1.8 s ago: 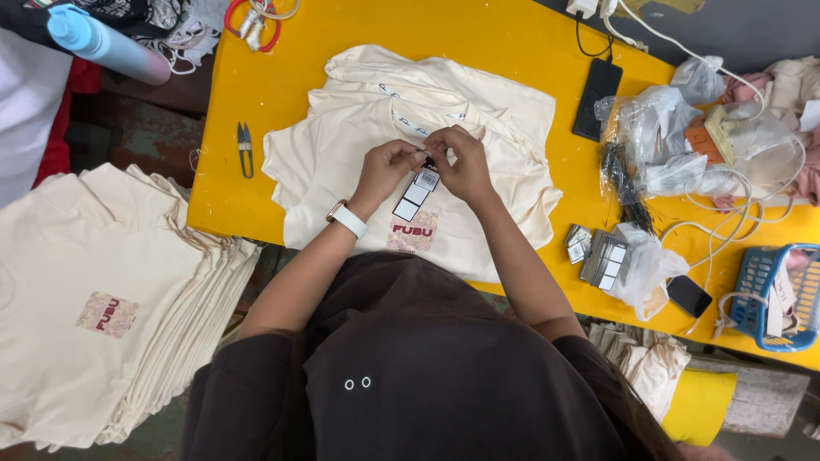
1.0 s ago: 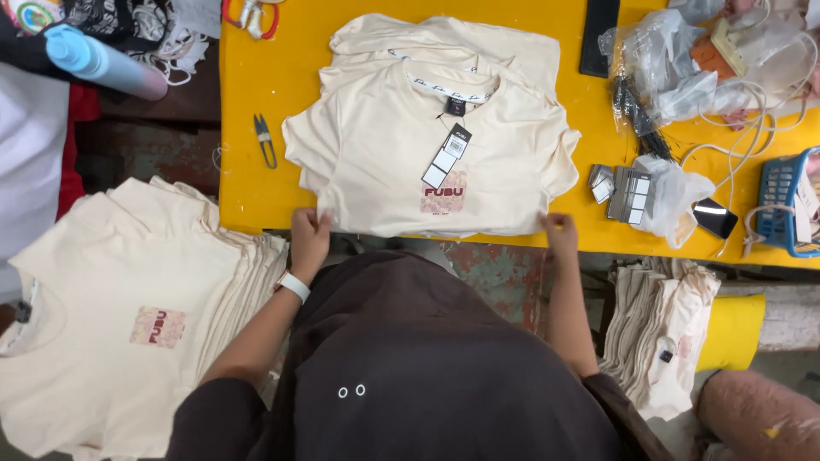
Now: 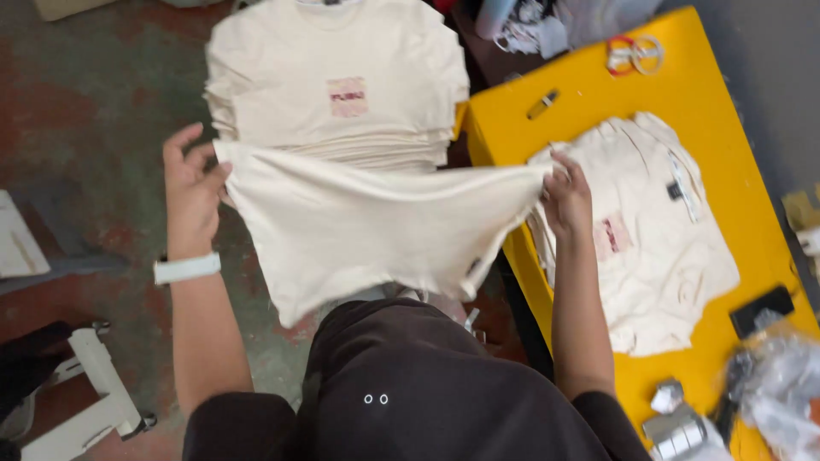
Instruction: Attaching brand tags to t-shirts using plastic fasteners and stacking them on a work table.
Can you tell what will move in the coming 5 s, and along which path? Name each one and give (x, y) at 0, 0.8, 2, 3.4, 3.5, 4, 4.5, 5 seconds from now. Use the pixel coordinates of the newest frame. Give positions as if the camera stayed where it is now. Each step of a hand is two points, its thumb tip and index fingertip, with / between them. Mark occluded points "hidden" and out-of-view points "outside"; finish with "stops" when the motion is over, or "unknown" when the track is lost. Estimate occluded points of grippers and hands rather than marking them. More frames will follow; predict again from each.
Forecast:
cream FUBU t-shirt: (378, 224) (318, 42) (339, 61) (532, 107) stops
cream FUBU t-shirt: (638, 230) (638, 230) (638, 230) (655, 226) (674, 227) (734, 212) (787, 209) (586, 219)
left hand: (231, 165)/(198, 132) (236, 151)/(239, 138) (418, 62)/(409, 50) (571, 210)/(584, 186) (569, 229)/(604, 206) (693, 128)/(715, 104) (800, 19)/outside (572, 163)/(579, 163)
right hand: (546, 176)/(554, 154) (463, 125)/(458, 121) (425, 185)/(424, 172) (666, 337)/(662, 340) (737, 334)/(731, 339) outside unknown

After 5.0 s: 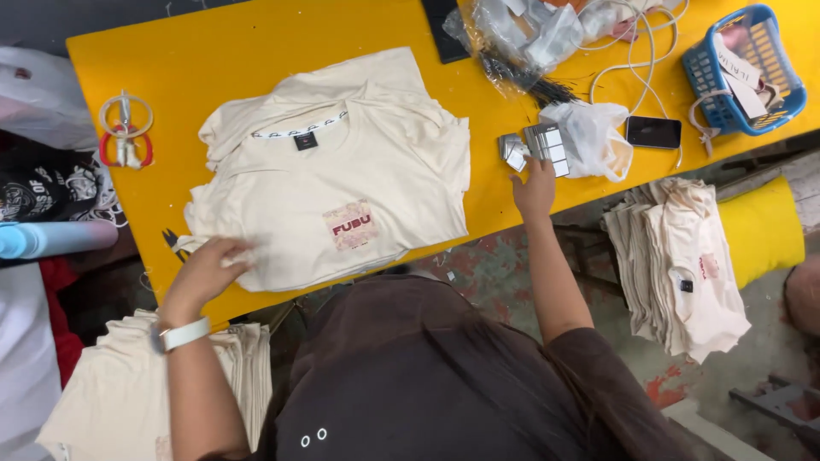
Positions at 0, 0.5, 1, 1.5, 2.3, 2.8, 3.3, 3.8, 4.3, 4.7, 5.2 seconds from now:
long black and white brand tag: hidden hidden hidden hidden (451, 177) (413, 175) (404, 185) (356, 203) (340, 201) (334, 190) (324, 194)
small barcode tag: (514, 151) (514, 151) (515, 146) (466, 183) (447, 163) (418, 165) (404, 173) (357, 191) hidden hidden hidden
thin black plastic fastener: hidden hidden hidden hidden hidden hidden (492, 90) (360, 177) (336, 185) (336, 175) (332, 177)
left hand: (251, 267)/(254, 249) (415, 229)/(416, 223) (458, 211)/(457, 208) (475, 178)/(470, 180) (450, 160)/(447, 154) (421, 162)/(411, 156) (408, 170)/(397, 165) (354, 189)/(345, 187) (335, 197)/(331, 196) (327, 187)/(322, 186) (323, 187)/(325, 187)
right hand: (508, 177)/(521, 163) (513, 159)/(519, 149) (513, 156)/(511, 159) (490, 185)/(494, 180) (504, 129)/(508, 123) (577, 96)/(572, 93) (503, 102)/(510, 82) (361, 178)/(360, 178) (341, 189)/(342, 191) (341, 183)/(341, 183) (339, 178)/(331, 169)

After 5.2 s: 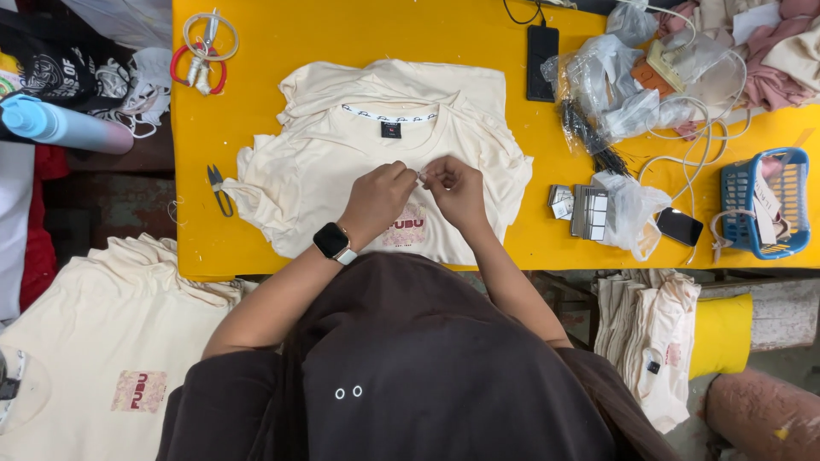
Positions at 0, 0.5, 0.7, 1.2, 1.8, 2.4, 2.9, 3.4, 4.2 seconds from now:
long black and white brand tag: (402, 188) (386, 187) (380, 187) (382, 194) (382, 194) (382, 194) (394, 174) (380, 178) (380, 174)
small barcode tag: hidden hidden hidden (391, 181) (391, 181) (391, 181) (387, 171) (384, 162) (384, 157)
thin black plastic fastener: (422, 177) (413, 157) (410, 150) (403, 134) (401, 136) hidden hidden (382, 130) (381, 129)
left hand: (411, 184)/(412, 184) (405, 199)/(408, 193) (390, 172)/(383, 159) (392, 132)/(393, 136) (393, 135)/(395, 135) (392, 137)/(394, 135) (397, 194)/(405, 196) (380, 136)/(379, 133) (379, 137)/(378, 132)
right hand: (426, 179)/(423, 168) (423, 161)/(419, 159) (429, 108)/(433, 105) (413, 136)/(418, 117) (409, 137)/(409, 109) (404, 136)/(406, 119) (374, 123)/(375, 120) (380, 126)/(375, 115) (381, 125)/(376, 116)

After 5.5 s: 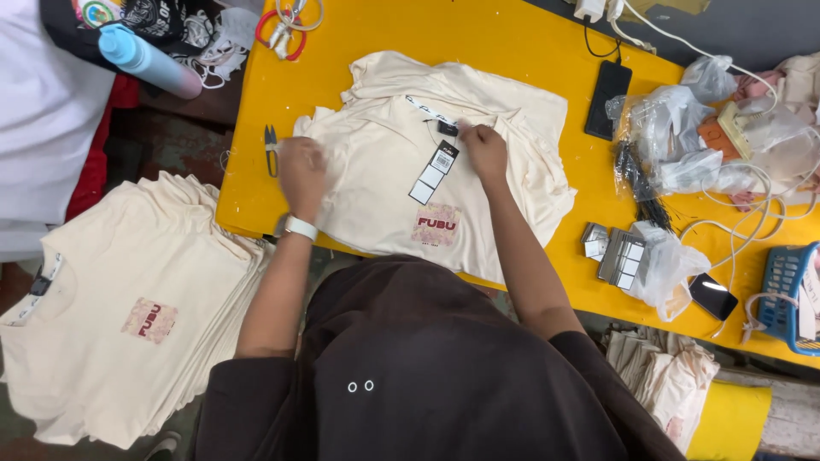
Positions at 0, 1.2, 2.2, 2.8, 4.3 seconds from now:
cream FUBU t-shirt: (433, 190) (434, 188) (434, 188) (440, 198) outside
black thread snips: (272, 150) (442, 138) (445, 139) (292, 116) (272, 119)
left hand: (315, 149)/(312, 146) (439, 145)/(434, 138) (443, 143)/(442, 132) (298, 127)/(288, 107) outside
right hand: (460, 127)/(464, 136) (460, 144)/(461, 144) (462, 150)/(461, 148) (551, 201)/(555, 210) (411, 237)/(407, 207)

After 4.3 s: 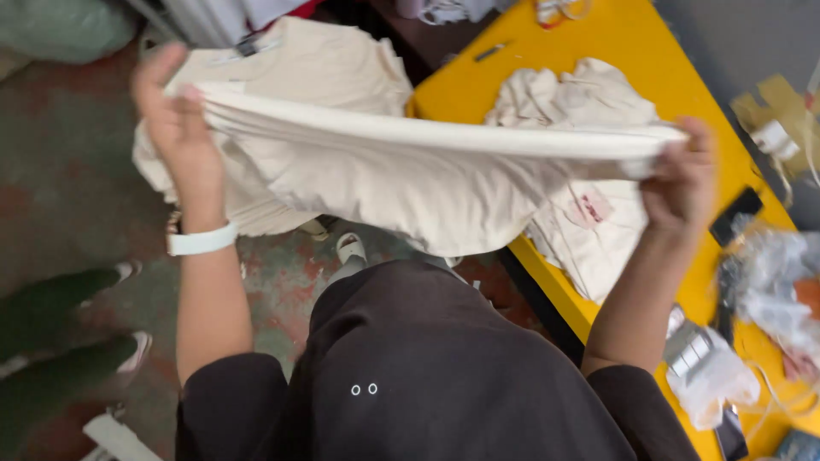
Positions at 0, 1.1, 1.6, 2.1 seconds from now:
cream FUBU t-shirt: (423, 173) (162, 0) (265, 116) (289, 115)
left hand: (182, 89)/(166, 53) outside (203, 225)/(199, 215) (417, 171)/(425, 170)
right hand: (660, 154)/(673, 131) outside (414, 180)/(413, 172) (479, 257)/(479, 251)

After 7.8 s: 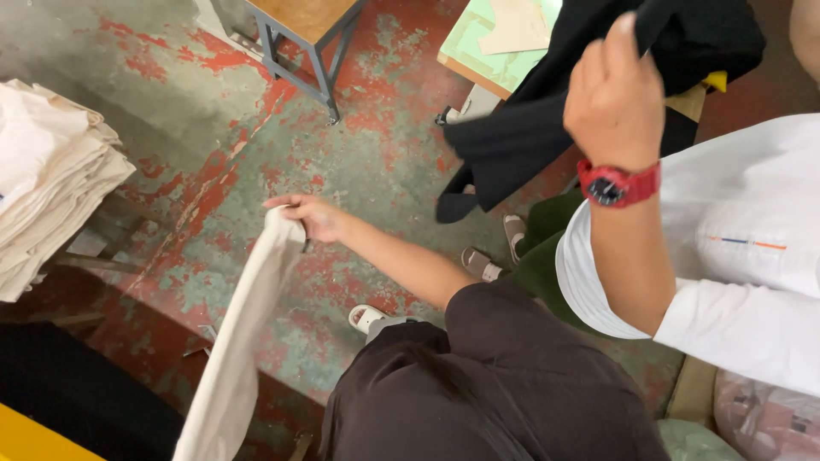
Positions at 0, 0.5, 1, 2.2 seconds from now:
cream FUBU t-shirt: (237, 346) (228, 349) (233, 326) outside
right hand: (279, 218)/(265, 206) (257, 232)/(245, 223) (299, 216)/(290, 206) outside

